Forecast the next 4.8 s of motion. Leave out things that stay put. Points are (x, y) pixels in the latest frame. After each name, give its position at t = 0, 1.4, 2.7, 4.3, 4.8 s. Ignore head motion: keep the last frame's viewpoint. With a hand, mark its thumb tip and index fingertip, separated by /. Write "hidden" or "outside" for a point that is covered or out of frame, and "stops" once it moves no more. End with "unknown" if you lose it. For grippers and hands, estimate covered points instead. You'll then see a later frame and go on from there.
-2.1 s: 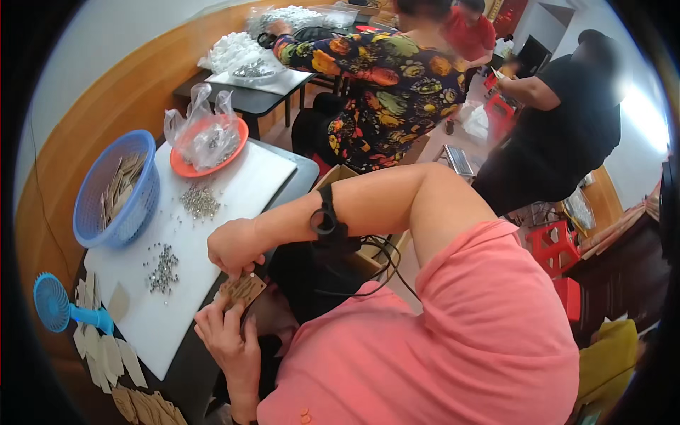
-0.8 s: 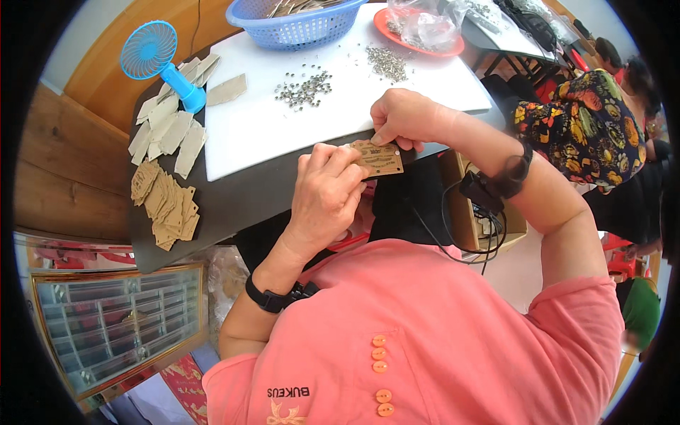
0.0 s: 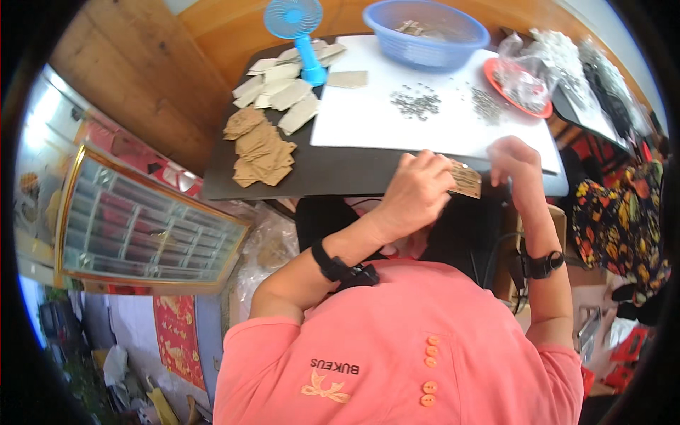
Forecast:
left hand: (445, 196)/(451, 187) (291, 32)/(292, 32) (269, 33)/(270, 32) (275, 69)/(270, 67) (267, 82)/(262, 70)
right hand: (492, 150)/(491, 152) (494, 178)/(496, 175) (493, 175)/(496, 173) (492, 172)/(495, 170) (490, 167)/(491, 164)

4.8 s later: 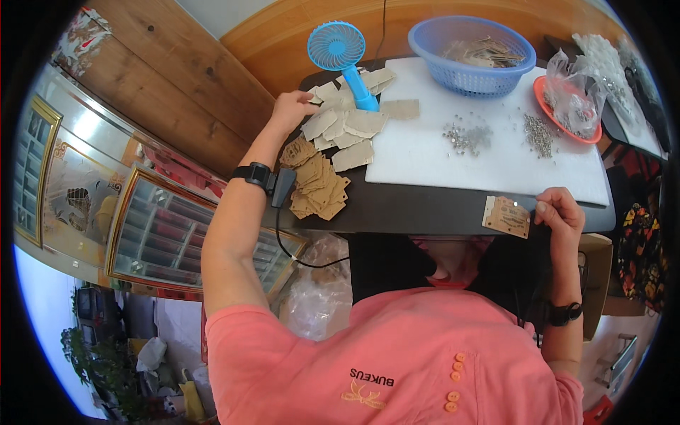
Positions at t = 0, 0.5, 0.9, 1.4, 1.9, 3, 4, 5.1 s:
beige fabric backing with punched holes: hidden hidden (408, 166) (401, 150) stops
left hand: (319, 110)/(314, 97) (302, 117)/(301, 109) (401, 163)/(400, 156) (417, 180)/(419, 160) (490, 237)/(501, 219) (499, 231)/(503, 223) (498, 232)/(502, 221) (498, 235)/(499, 226)
right hand: (539, 205)/(541, 201) (539, 202)/(539, 201) (536, 199)/(535, 197) (527, 234)/(536, 217) (521, 244)/(522, 223) (538, 141)/(536, 136) (499, 141)/(499, 137) (508, 149)/(507, 148)

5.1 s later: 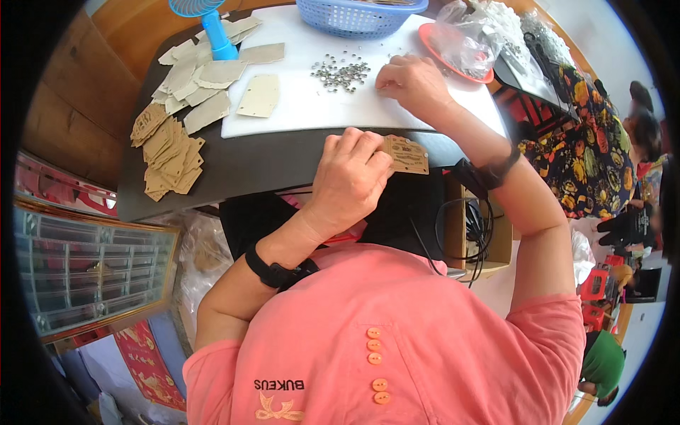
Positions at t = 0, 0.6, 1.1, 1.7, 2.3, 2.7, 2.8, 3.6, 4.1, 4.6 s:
beige fabric backing with punched holes: (259, 96) (259, 96) (259, 96) (259, 96) (259, 96) (259, 96) (259, 96) (257, 96) (287, 95) (325, 129)
left hand: (387, 173)/(387, 162) (385, 174)/(389, 164) (385, 175)/(390, 165) (383, 171)/(388, 164) (381, 174)/(395, 137) (385, 172)/(391, 138) (385, 172)/(391, 139) (254, 120)/(244, 100) (283, 113)/(280, 88) (196, 85)/(180, 65)
right hand: (387, 85)/(386, 85) (403, 122)/(405, 121) (401, 140)/(401, 139) (397, 135)/(400, 133) (418, 180)/(419, 140) (411, 174)/(412, 143) (415, 173)/(415, 147) (330, 90)/(330, 74) (332, 113)/(334, 83) (349, 106)/(347, 98)

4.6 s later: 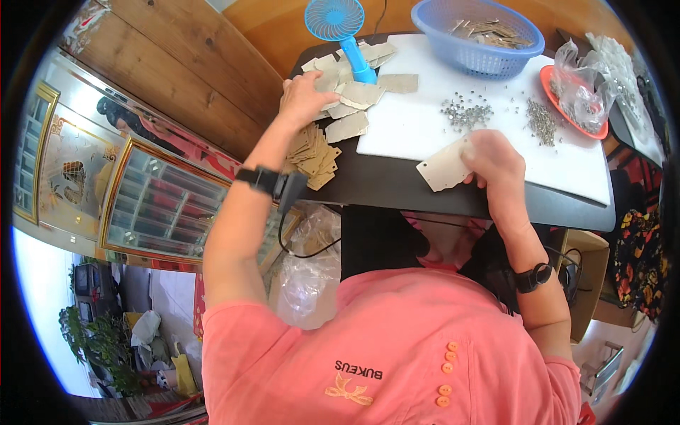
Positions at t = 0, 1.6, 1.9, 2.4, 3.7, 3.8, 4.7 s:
beige fabric backing with punched holes: (446, 166) (447, 179) (446, 179) (448, 179) (476, 163) (474, 162) (495, 159)
brown printed tag with punched holes: hidden hidden hidden hidden (276, 102) (287, 99) (478, 159)
left hand: (339, 98)/(324, 77) (358, 51)/(354, 48) (350, 43)/(352, 39) (304, 61)/(306, 56) (261, 103)/(259, 87) (272, 102)/(271, 87) (472, 170)/(480, 157)
right hand: (469, 150)/(468, 141) (464, 165)/(464, 157) (464, 165)/(464, 157) (466, 163)/(465, 156) (497, 168)/(498, 151) (496, 166)/(498, 152) (505, 191)/(510, 178)

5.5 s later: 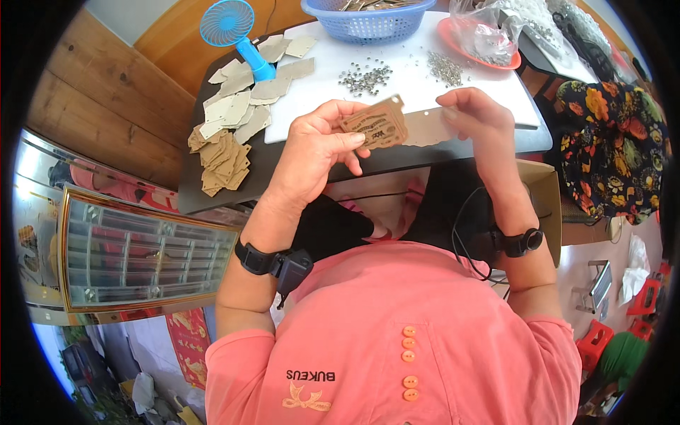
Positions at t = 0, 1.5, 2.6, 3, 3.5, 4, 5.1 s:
beige fabric backing with punched holes: (428, 126) (412, 117) (413, 129) (407, 129) (407, 130) (399, 129) (404, 125)
brown printed tag with punched holes: (375, 124) (411, 130) (409, 136) (403, 135) (404, 135) (400, 136) (398, 132)
left hand: (364, 132)/(369, 110) (391, 126)/(392, 103) (390, 139)/(400, 117) (388, 143)/(392, 120) (390, 146)/(395, 125) (373, 146)/(379, 122) (381, 131)/(392, 111)
right hand: (450, 113)/(442, 102) (419, 141)/(422, 116) (425, 139)/(428, 127) (426, 138)/(435, 128) (423, 133)/(426, 120) (424, 130)/(426, 122) (418, 133)/(417, 117)

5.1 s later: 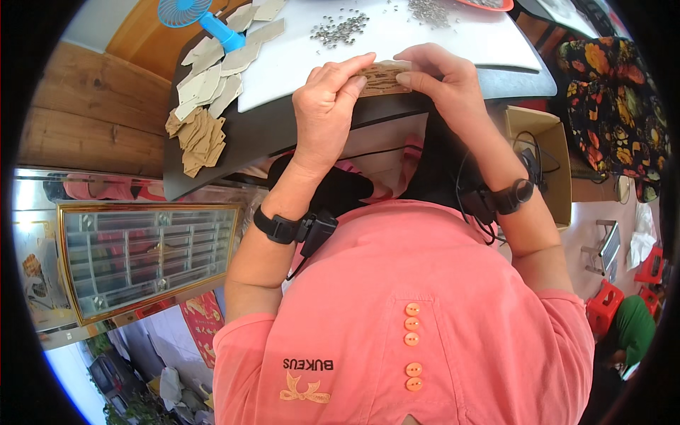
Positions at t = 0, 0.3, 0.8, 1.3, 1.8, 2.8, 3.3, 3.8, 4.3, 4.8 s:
beige fabric backing with punched holes: (387, 72) (387, 75) (386, 75) (393, 75) (403, 64) (375, 49) (384, 66) (394, 50) (384, 57) (398, 58)
brown printed tag with punched holes: (380, 81) (376, 83) (374, 82) (382, 80) (327, 65) (349, 50) (354, 62) (373, 81) (355, 81) (354, 77)
left hand: (361, 81)/(370, 58) (358, 82)/(361, 58) (362, 82)/(359, 60) (367, 83)/(368, 59) (315, 75)/(309, 60) (342, 67)/(359, 50) (354, 69)/(364, 60) (352, 61)/(380, 59) (361, 75)/(368, 66) (348, 77)/(360, 69)
right hand: (403, 80)/(401, 63) (402, 80)/(400, 59) (403, 82)/(401, 61) (416, 73)/(407, 58) (437, 57)/(432, 48) (374, 99)/(363, 78) (402, 48)/(407, 32) (400, 84)/(395, 72) (409, 42)/(412, 31) (421, 44)/(418, 43)

